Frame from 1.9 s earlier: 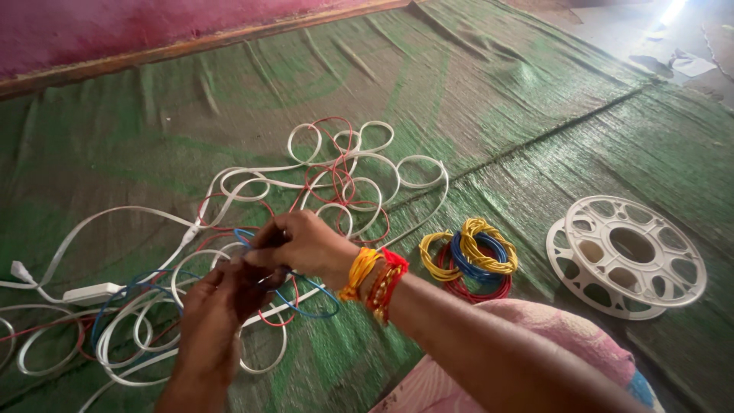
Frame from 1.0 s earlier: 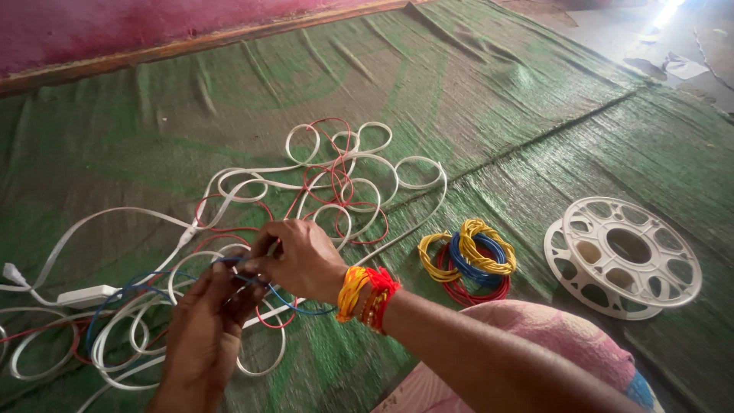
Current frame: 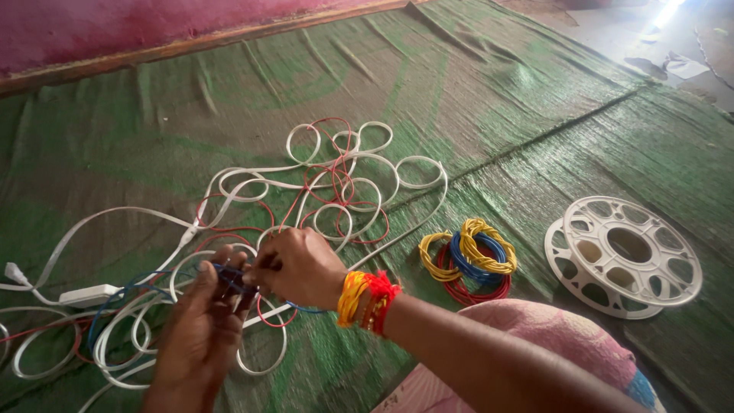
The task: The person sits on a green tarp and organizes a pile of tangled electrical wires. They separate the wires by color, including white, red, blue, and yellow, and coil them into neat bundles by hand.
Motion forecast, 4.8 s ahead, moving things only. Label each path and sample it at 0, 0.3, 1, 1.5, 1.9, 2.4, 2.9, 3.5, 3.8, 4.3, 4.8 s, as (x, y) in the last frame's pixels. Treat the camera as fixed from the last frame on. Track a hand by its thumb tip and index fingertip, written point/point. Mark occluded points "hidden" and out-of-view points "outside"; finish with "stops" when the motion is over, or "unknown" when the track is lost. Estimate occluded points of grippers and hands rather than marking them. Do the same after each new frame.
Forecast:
loose blue wire: (229, 279) (223, 281) (218, 281) (222, 281) (216, 283) (223, 288) (227, 254) (227, 279) (230, 283) (233, 282) (238, 282)
left hand: (202, 268)/(225, 253) (192, 266)/(212, 262) (181, 268)/(207, 260) (195, 275)/(209, 264) (177, 269)/(194, 266) (185, 272)/(200, 272) (181, 270)/(189, 286) (191, 269)/(213, 263) (191, 269)/(212, 258) (194, 266)/(210, 259) (203, 267)/(226, 259)
right hand: (252, 277)/(260, 274) (251, 278)/(261, 280) (253, 277)/(264, 277) (253, 280)/(260, 275) (258, 279)/(256, 282) (247, 288)/(256, 272) (241, 323)/(248, 296) (250, 292)/(257, 271) (258, 292)/(246, 282) (264, 292)/(258, 280) (252, 295)/(254, 273)

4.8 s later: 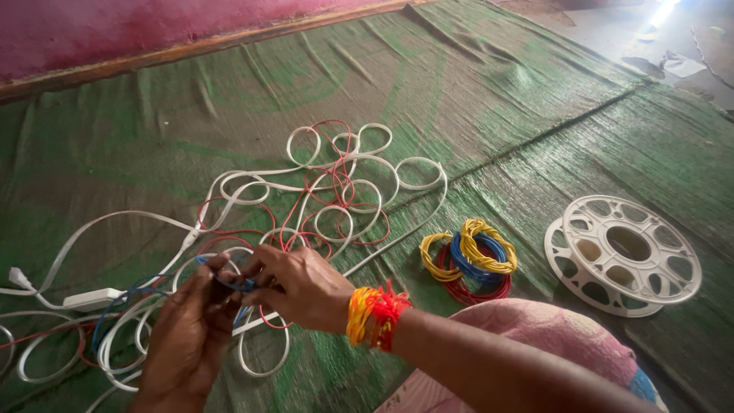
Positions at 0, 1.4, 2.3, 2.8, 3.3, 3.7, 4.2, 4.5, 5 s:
left hand: (201, 271)/(224, 263) (222, 281)/(226, 272) (233, 286)/(223, 280) (236, 292)/(210, 279) (247, 290)/(231, 274) (244, 291)/(230, 276) (230, 297)/(240, 297) (234, 294)/(246, 296) (222, 303)/(250, 280)
right hand: (250, 298)/(252, 277) (263, 292)/(277, 284) (261, 300)/(275, 293) (267, 308)/(269, 299) (265, 296)/(275, 286) (266, 296)/(274, 285) (266, 293)/(273, 284) (265, 293)/(263, 283) (280, 280)/(281, 275)

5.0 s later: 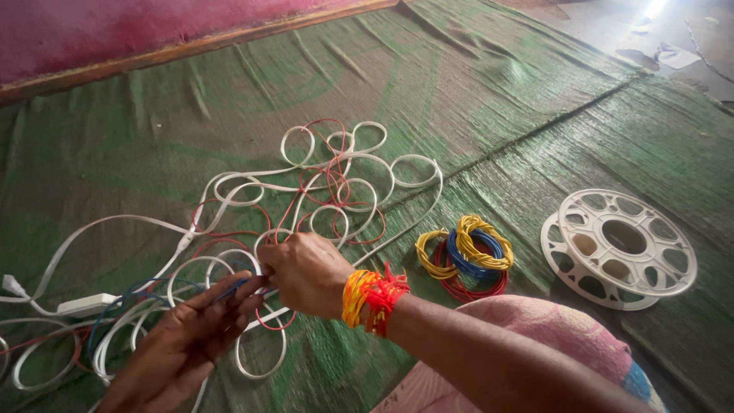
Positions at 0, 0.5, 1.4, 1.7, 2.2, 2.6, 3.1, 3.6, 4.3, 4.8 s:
loose blue wire: (235, 288) (247, 283) (234, 295) (231, 297) (232, 295) (233, 294) (235, 294) (235, 296) (238, 291) (245, 275)
left hand: (217, 305)/(246, 280) (219, 288)/(237, 280) (214, 293)/(225, 285) (198, 298)/(218, 290) (208, 303)/(219, 295) (204, 292)/(221, 289) (208, 291)/(217, 294) (214, 295)/(223, 296) (250, 288)/(240, 270) (234, 290)/(226, 280)
right hand: (276, 280)/(276, 276) (275, 282)/(278, 279) (273, 319)/(255, 288) (274, 314)/(251, 288) (269, 307)/(253, 293) (260, 297)/(260, 292) (266, 302)/(253, 289) (261, 289)/(254, 282) (263, 279)/(254, 269) (260, 275)/(251, 265)

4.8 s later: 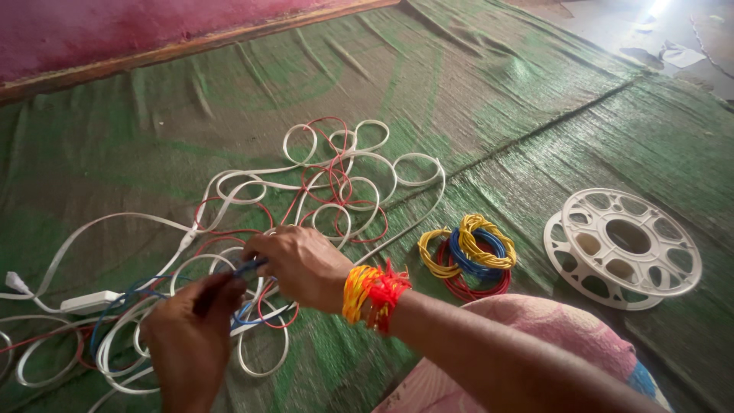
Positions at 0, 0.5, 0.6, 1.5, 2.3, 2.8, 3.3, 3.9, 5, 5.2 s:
loose blue wire: (248, 271) (241, 262) (240, 263) (242, 272) (249, 291) (246, 279) (245, 269) (256, 315) (236, 264) (232, 264)
left hand: (236, 286)/(228, 276) (222, 279)/(230, 272) (231, 282)/(234, 270) (227, 280)/(232, 283) (241, 282)/(258, 282) (233, 284)/(244, 291) (228, 289)/(245, 289) (243, 286)/(254, 289) (214, 277)/(232, 281) (210, 277)/(227, 278)
right hand: (263, 271)/(254, 261) (264, 257)/(261, 256) (265, 256)/(263, 258) (257, 270)/(260, 268) (265, 274)/(252, 274) (259, 277)/(258, 272) (268, 255)/(266, 258) (262, 276)/(252, 278) (259, 264)/(261, 256) (261, 261)/(258, 258)

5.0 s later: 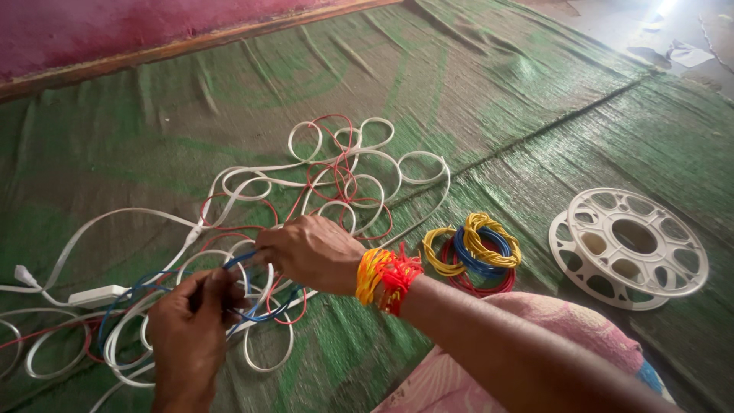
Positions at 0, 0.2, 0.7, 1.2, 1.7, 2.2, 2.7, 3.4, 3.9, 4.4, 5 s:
loose blue wire: (241, 260) (237, 260) (235, 256) (233, 254) (263, 317) (248, 269) (234, 260) (230, 257) (235, 257) (244, 268) (243, 264)
left hand: (220, 273)/(237, 277) (215, 273)/(232, 274) (207, 270)/(224, 276) (207, 274)/(226, 278) (244, 280)/(253, 282) (234, 276)/(239, 284) (216, 269)/(225, 279) (213, 271)/(230, 274) (220, 274)/(237, 274) (234, 278)/(246, 268) (227, 275)/(236, 276)
right hand: (264, 261)/(266, 252) (266, 257)/(263, 254) (258, 254)/(261, 251) (260, 250)/(259, 248) (269, 268)/(262, 271) (258, 272)/(249, 265) (255, 259)/(256, 264) (260, 250)/(255, 252) (261, 248)/(256, 247) (269, 255)/(254, 260) (258, 269)/(249, 262)

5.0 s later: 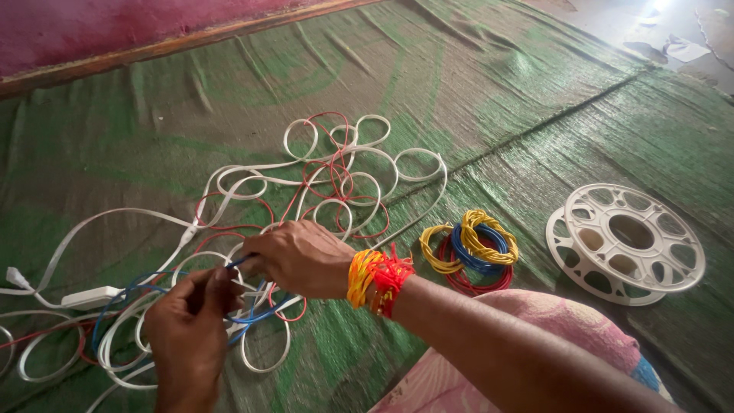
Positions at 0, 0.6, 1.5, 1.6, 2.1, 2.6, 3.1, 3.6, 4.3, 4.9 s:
loose blue wire: (239, 263) (229, 256) (253, 313) (258, 319) (245, 266) (234, 261) (229, 256) (243, 256) (264, 324) (231, 261)
left hand: (223, 273)/(232, 275) (203, 274)/(218, 274) (227, 273)/(243, 270) (228, 274)/(243, 281) (226, 275)/(231, 288) (203, 270)/(217, 276) (194, 276)/(215, 277) (220, 273)/(242, 271) (240, 273)/(248, 280) (196, 269)/(217, 285)
right hand: (254, 267)/(245, 260) (255, 264)/(254, 253) (265, 263)/(253, 266) (268, 268)/(243, 267) (248, 275)/(254, 266) (265, 264)/(263, 267) (263, 251)/(256, 251) (266, 251)/(255, 245) (257, 271)/(242, 252) (252, 267)/(255, 264)

